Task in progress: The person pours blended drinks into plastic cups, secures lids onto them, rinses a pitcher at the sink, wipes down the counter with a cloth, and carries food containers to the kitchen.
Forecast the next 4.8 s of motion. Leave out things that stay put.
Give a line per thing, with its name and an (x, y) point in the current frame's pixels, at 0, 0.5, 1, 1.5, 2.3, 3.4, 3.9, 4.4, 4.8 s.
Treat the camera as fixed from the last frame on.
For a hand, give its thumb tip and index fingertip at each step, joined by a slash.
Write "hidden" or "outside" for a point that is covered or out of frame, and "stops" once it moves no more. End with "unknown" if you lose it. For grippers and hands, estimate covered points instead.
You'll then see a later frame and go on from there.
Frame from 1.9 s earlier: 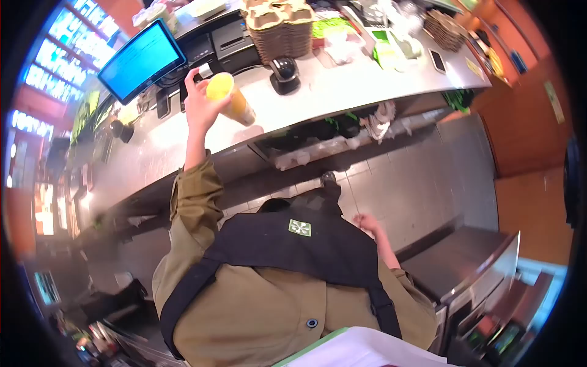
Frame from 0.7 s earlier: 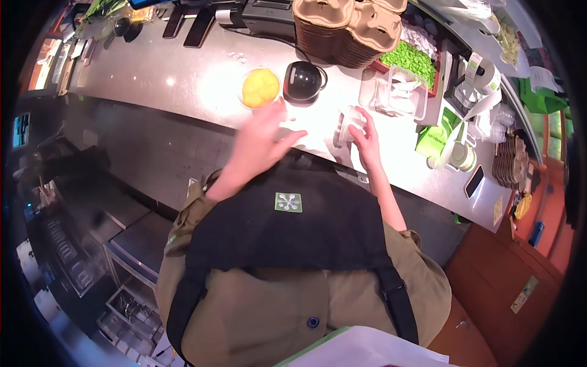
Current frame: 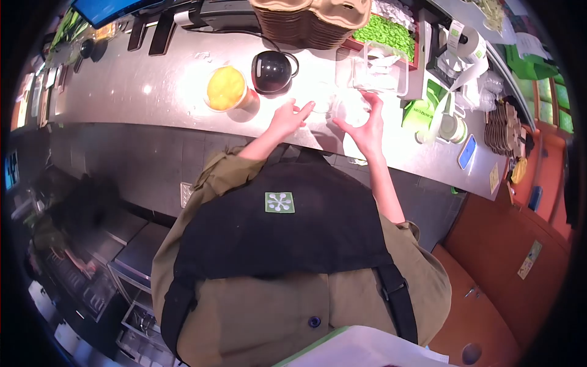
clear plastic cup lid: (318, 99) (322, 121) (333, 139) (328, 145) (328, 141) (327, 132) (327, 130) (325, 131) (324, 140)
left hand: (315, 104)/(306, 104) (327, 118)/(321, 100) (335, 152)/(342, 123) (335, 142)/(334, 132) (335, 156)/(332, 121) (333, 149)/(333, 111) (333, 149)/(333, 107) (329, 151)/(333, 110) (328, 152)/(334, 133)
right hand: (335, 121)/(362, 93) (352, 129)/(354, 122) (346, 158)/(346, 154) (349, 153)/(349, 153) (343, 143)/(346, 139) (342, 139)/(338, 129) (340, 138)/(339, 126) (340, 139)/(338, 129) (330, 147)/(333, 140)

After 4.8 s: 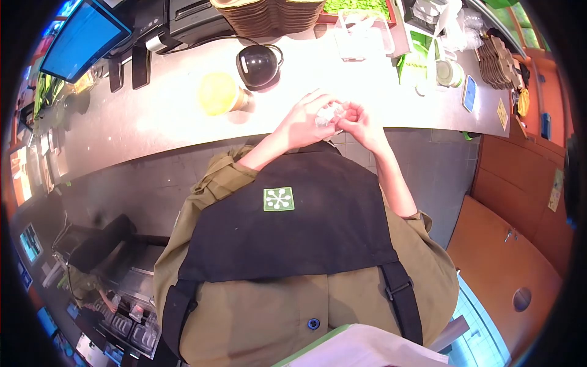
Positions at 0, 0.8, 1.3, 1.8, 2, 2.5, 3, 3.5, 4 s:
plastic cup of orange drink: (222, 95) (222, 95) (222, 95) (222, 95) (222, 95) (227, 89) (233, 89) (231, 99) (146, 94)
clear plastic cup lid: (328, 116) (329, 126) (283, 115) (291, 120) (269, 126) (218, 90) (220, 89) (221, 101) (115, 102)
round black barcode scanner: (258, 66) (258, 66) (258, 66) (258, 66) (258, 66) (258, 66) (258, 66) (253, 68) (243, 87)
left hand: (336, 125)/(336, 105) (332, 129)/(328, 119) (304, 131)/(272, 82) (298, 136)/(282, 91) (281, 145)/(249, 100) (237, 110)/(199, 56) (233, 100)/(204, 56) (237, 114)/(205, 80) (141, 109)/(99, 95)
right hand: (337, 121)/(337, 113) (338, 125)/(336, 121) (302, 98)/(297, 98) (303, 105)/(290, 106) (285, 101)/(271, 102) (235, 75)/(224, 66) (238, 79)/(225, 70) (258, 92)/(238, 54) (256, 104)/(229, 67)

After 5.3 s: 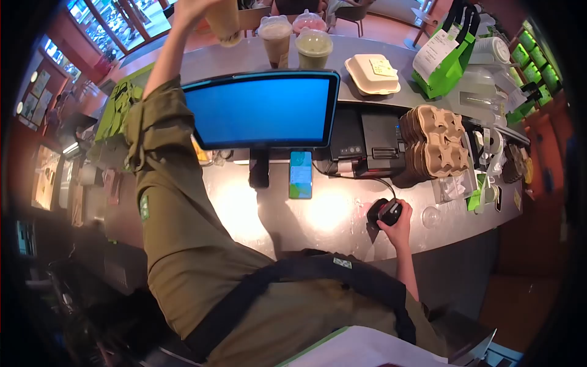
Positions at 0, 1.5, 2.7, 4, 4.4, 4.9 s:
round black barcode scanner: (386, 213) (407, 207) stops
left hand: outside (339, 305)/(319, 301) (333, 355)/(332, 352) outside outside outside
right hand: (381, 223)/(399, 201) (354, 272)/(344, 266) (411, 278)/(414, 276) (360, 329)/(362, 327) (359, 339)/(363, 336) outside/(327, 366)

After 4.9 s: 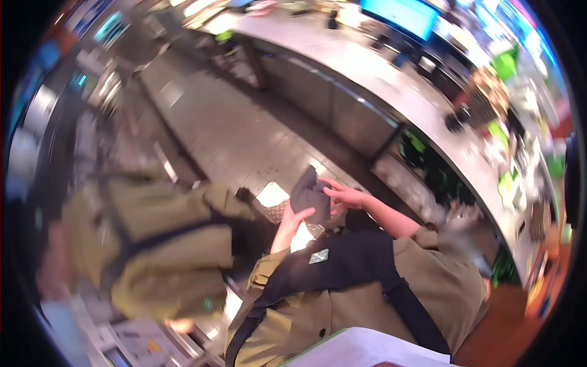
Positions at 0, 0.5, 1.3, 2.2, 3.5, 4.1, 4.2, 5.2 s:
round black barcode scanner: (456, 119) (457, 119) (489, 116) (464, 120) hidden hidden hidden hidden
dark grey cloth: (309, 197) (384, 80) (433, 105) (400, 96) (195, 127) (114, 213) (123, 219) (117, 152)
left hand: (312, 208)/(310, 196) (394, 80)/(381, 84) (442, 119)/(448, 106) (394, 108)/(402, 104) (178, 141)/(175, 131) (100, 210)/(105, 215) (115, 221)/(117, 225) (115, 152)/(108, 159)
right hand: (325, 192)/(322, 186) (449, 119)/(461, 107) (490, 101)/(502, 94) (464, 107)/(477, 98) (194, 117)/(193, 129) (114, 214)/(118, 213) (120, 215)/(122, 215) (135, 122)/(134, 122)

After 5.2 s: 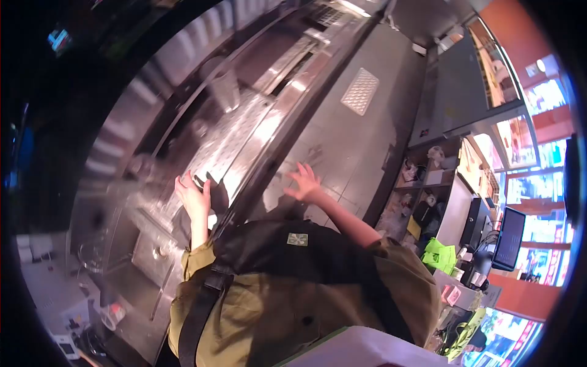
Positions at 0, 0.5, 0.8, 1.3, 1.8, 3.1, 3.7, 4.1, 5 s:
left hand: (208, 181)/(187, 171) (384, 74)/(381, 59) (399, 39)/(396, 40) (421, 45)/(417, 42) outside outside outside outside outside
right hand: (283, 193)/(287, 175) (446, 93)/(426, 80) (425, 118)/(421, 119) (435, 113)/(435, 116) (422, 13)/(421, 14) outside (422, 25)/(422, 26) (433, 1)/(433, 2) outside

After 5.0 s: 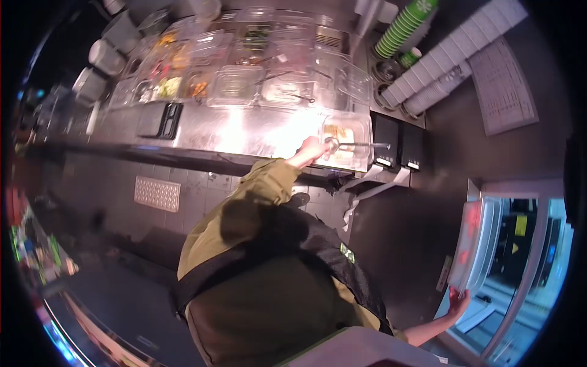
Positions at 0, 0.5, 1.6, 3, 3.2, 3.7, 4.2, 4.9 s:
square clear container with ladle: (343, 141) (204, 191) (72, 246) (50, 177) (49, 184) (47, 212) (40, 209) (33, 216)
long clear container with watermelon pieces: (473, 246) (365, 169) (90, 193) (63, 167) (63, 167) (60, 185) (51, 178) (37, 192)
left hand: (329, 147)/(325, 152) (206, 222)/(206, 224) (76, 255)/(78, 257) (49, 188)/(49, 189) (47, 193)/(48, 193) (45, 214)/(45, 212) (38, 211)/(38, 210) (32, 216)/(32, 215)
right hand: (468, 286)/(460, 284) (388, 225)/(389, 229) (97, 188)/(98, 187) (67, 170)/(67, 171) (65, 164)/(64, 164) (59, 178)/(59, 177) (50, 176)/(50, 175) (37, 186)/(38, 185)

